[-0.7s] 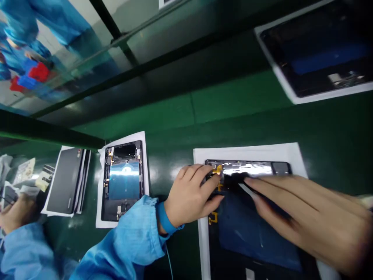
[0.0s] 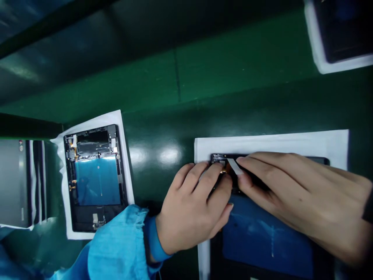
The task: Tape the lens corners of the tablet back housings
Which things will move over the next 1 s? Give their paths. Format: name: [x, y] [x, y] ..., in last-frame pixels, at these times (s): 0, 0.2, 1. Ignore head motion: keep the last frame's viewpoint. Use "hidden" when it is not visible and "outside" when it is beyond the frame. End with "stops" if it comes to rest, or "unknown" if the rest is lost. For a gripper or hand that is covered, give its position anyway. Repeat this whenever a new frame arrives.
small strip of white tape: [234, 166] [234, 164] [226, 165]

